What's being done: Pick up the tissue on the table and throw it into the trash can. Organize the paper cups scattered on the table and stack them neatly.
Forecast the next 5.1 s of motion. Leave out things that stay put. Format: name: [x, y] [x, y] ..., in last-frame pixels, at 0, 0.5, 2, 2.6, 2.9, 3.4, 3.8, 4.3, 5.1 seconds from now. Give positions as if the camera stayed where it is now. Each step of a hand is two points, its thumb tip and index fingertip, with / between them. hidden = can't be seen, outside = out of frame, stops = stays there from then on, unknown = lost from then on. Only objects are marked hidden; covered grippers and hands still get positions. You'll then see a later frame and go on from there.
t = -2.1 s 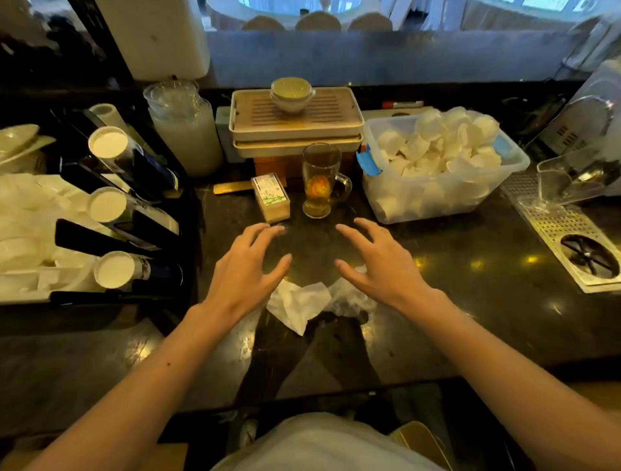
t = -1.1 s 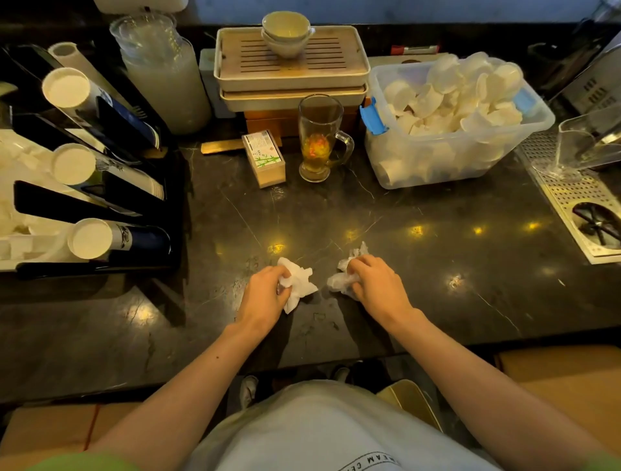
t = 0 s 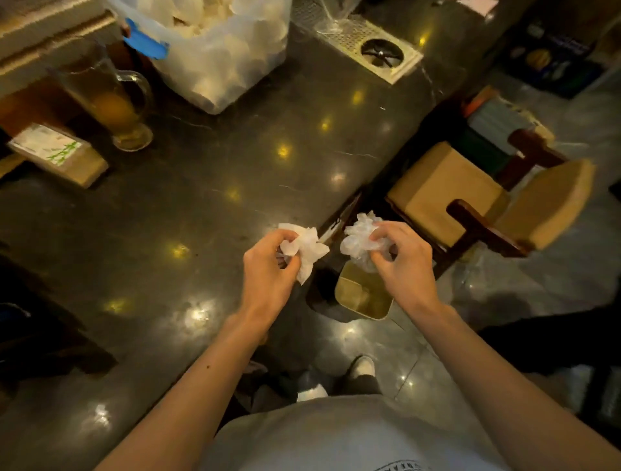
crumpled white tissue: [304, 249] [427, 285] [359, 293] [348, 295] [348, 294] [348, 291] [348, 291] [348, 291] hidden
crumpled translucent grayish tissue: [364, 240] [464, 285] [370, 298] [360, 298] [362, 294] [363, 298] [363, 298] [363, 298] hidden
left hand: [307, 252]/[307, 242] [424, 287]/[428, 278] [356, 292]/[355, 285] [346, 292]/[344, 288] [347, 289]/[343, 285] [361, 288]/[360, 285] [378, 283]/[375, 281] [416, 270]/[411, 263] outside
right hand: [375, 250]/[374, 241] [475, 292]/[475, 284] [374, 297]/[374, 290] [367, 299]/[366, 289] [364, 299]/[365, 290] [373, 294]/[373, 288] [393, 290]/[392, 285] [442, 279]/[442, 274] outside

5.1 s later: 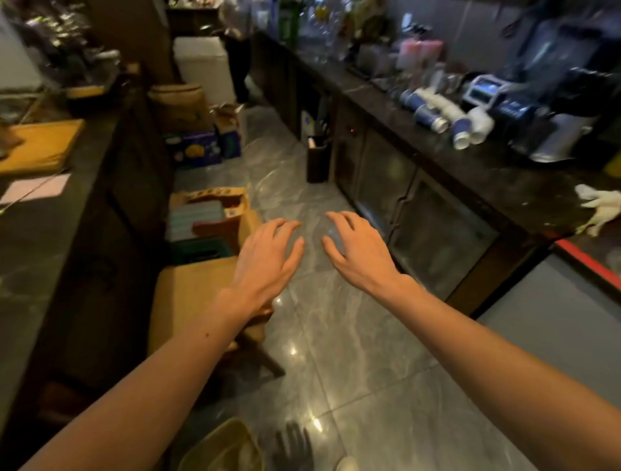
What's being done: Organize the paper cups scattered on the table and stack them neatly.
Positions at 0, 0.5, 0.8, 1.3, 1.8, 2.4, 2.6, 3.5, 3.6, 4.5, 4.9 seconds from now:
pair of tightly nested blue paper cups: [461, 132] [461, 132] [461, 132] [461, 132] [461, 132] [458, 133] [458, 132] [430, 99] [422, 97] [410, 97] [410, 91]
blue paper cup: [431, 119] [431, 119] [431, 119] [431, 119] [431, 119] [431, 119] [431, 119] [431, 119] [433, 119] [445, 73] [425, 69]
left hand: [300, 241]/[295, 227] [414, 155]/[406, 150] [420, 133]/[417, 127] [440, 112]/[439, 109] [462, 116]/[458, 117] [458, 131]/[453, 137] [457, 131]/[453, 136] [427, 101]/[427, 96] [422, 100]/[421, 95] [405, 102]/[410, 94] [407, 92]/[411, 85]
right hand: [325, 239]/[330, 216] [444, 153]/[453, 135] [441, 133]/[452, 120] [456, 116]/[466, 109] [473, 119]/[480, 117] [462, 133]/[469, 139] [459, 132]/[464, 135] [442, 112]/[444, 108] [434, 111]/[438, 107] [441, 65]/[461, 60] [418, 67]/[437, 57]

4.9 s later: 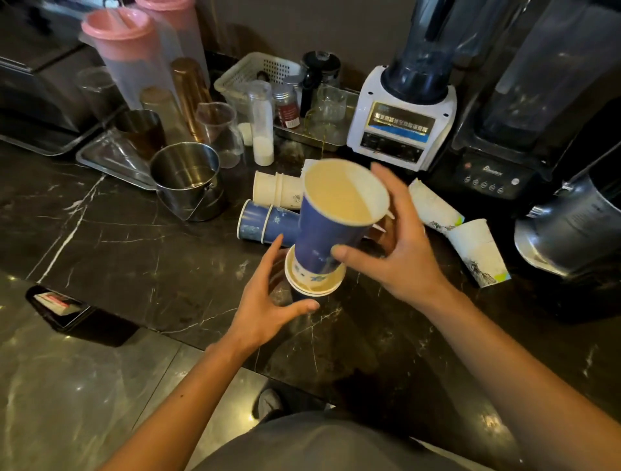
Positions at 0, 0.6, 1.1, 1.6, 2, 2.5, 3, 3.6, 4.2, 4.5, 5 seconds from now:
pair of tightly nested blue paper cups: [313, 282] [305, 288] [263, 268] [264, 271] [265, 270] [269, 268] [270, 275] [268, 275] [278, 271] [277, 260] [277, 260]
blue paper cup: [333, 218] [305, 262] [259, 244] [260, 247] [261, 246] [266, 251] hidden hidden hidden hidden hidden
pair of loosely nested blue paper cups: [269, 223] [269, 223] [275, 218] [303, 229] [321, 206] [281, 159] [262, 231] [266, 243] [279, 237] stops
left hand: [317, 303]/[286, 239] [305, 287]/[281, 240] [258, 273]/[234, 223] [263, 273]/[236, 227] [264, 272]/[237, 223] [265, 274]/[240, 226] [260, 269]/[230, 218] [255, 254]/[241, 215] [272, 245]/[259, 207] [270, 238]/[255, 201] [402, 230]/[402, 203]
right hand: [332, 253]/[362, 176] [320, 285]/[313, 231] [279, 241]/[286, 206] [313, 253]/[318, 213] [317, 226]/[339, 175] [273, 206]/[299, 134] [268, 264]/[274, 204] [271, 255]/[276, 208] [285, 250]/[299, 206] [296, 253]/[308, 210] [410, 233]/[418, 207]

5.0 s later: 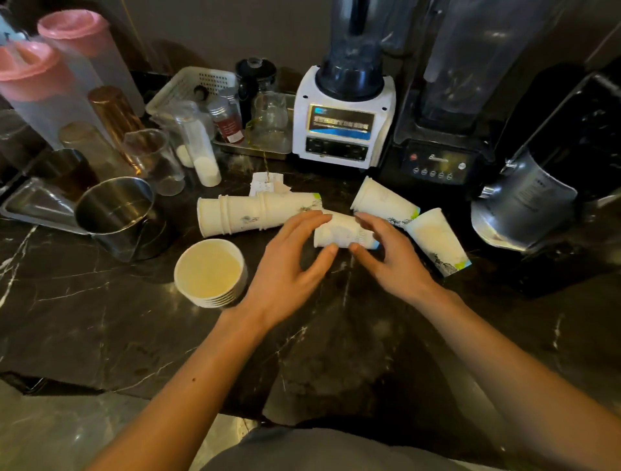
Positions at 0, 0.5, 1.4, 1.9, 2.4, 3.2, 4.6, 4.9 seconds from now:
white paper cup with green trim: [384, 202] [384, 202] [395, 196] [371, 216] [320, 274] [303, 303] [312, 304] [311, 301]
white paper cup with green trim: [438, 242] [433, 234] [444, 234] [435, 270] [391, 256] [304, 263] [311, 285] [311, 280]
white paper cup with blue trim: [344, 231] [344, 231] [344, 231] [344, 231] [344, 231] [344, 231] [331, 230] [343, 217]
left hand: [338, 246]/[335, 216] [392, 214]/[377, 191] [388, 184]/[382, 179] [365, 218]/[360, 214] [323, 300]/[312, 266] [319, 318]/[282, 255] [321, 312]/[289, 257] [323, 305]/[290, 252]
right hand: [355, 243]/[360, 213] [425, 234]/[445, 202] [437, 247]/[464, 212] [425, 284]/[458, 239] [380, 267]/[413, 213] [297, 303]/[316, 225] [331, 254]/[334, 206] [334, 231]/[354, 182]

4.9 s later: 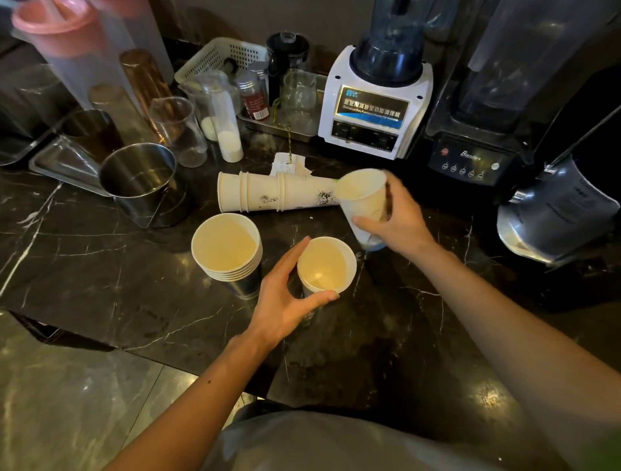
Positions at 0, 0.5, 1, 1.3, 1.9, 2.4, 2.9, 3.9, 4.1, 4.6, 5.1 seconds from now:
white paper cup with blue trim: [365, 207] [348, 230] [331, 259] [328, 258] [329, 261] [329, 261] [329, 261] [329, 261] [329, 261] [329, 261] hidden
nested white paper cups with green trim: [308, 191] [308, 191] [308, 191] [308, 191] [308, 191] [299, 189] [300, 191] [364, 178] [357, 171] [347, 181] [332, 253]
nested white paper cups with blue trim: [248, 192] [248, 192] [248, 192] [248, 192] [248, 192] [252, 188] [245, 187] [280, 186] [275, 194] stops
left hand: [337, 293]/[309, 236] [339, 287]/[304, 227] [335, 278]/[312, 229] [333, 276]/[306, 225] [323, 197]/[317, 153] [267, 180]/[267, 155] [278, 201]/[276, 168] [324, 190]/[323, 151] [344, 183]/[345, 137] [352, 210]/[348, 117] [339, 285]/[327, 212]
right hand: [355, 220]/[381, 171] [343, 265]/[365, 190] [339, 267]/[341, 223] [336, 269]/[336, 228] [318, 196]/[319, 163] [301, 197]/[302, 162] [300, 203]/[299, 169] [359, 189]/[375, 155] [354, 186]/[373, 150] [346, 224]/[370, 152] [334, 283]/[350, 219]

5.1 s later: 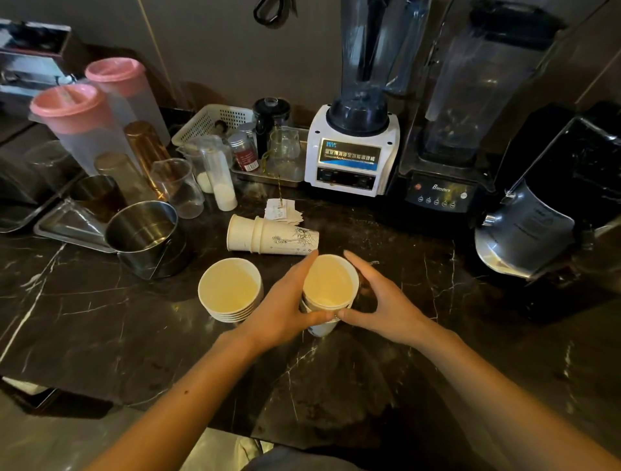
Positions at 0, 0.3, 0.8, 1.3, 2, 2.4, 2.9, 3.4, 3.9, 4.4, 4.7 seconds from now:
nested white paper cups with blue trim: [272, 237] [272, 237] [272, 237] [269, 233] [281, 209] [305, 175] [334, 267] [328, 290] [328, 287] [333, 285] [336, 286]
left hand: [339, 316]/[321, 249] [335, 320]/[315, 254] [305, 245]/[295, 193] [246, 226]/[220, 208] [273, 200]/[276, 187] [320, 179]/[280, 123] [347, 301]/[322, 229] [337, 320]/[321, 260] [323, 326]/[291, 256] [251, 331]/[192, 272] [262, 329]/[233, 285]
right hand: [334, 314]/[342, 253] [336, 300]/[338, 260] [326, 246]/[326, 216] [286, 241]/[290, 212] [287, 228]/[296, 195] [317, 218]/[334, 169] [332, 308]/[347, 257] [333, 325]/[348, 264] [322, 327]/[339, 271] [313, 335]/[337, 284] [314, 330]/[337, 287]

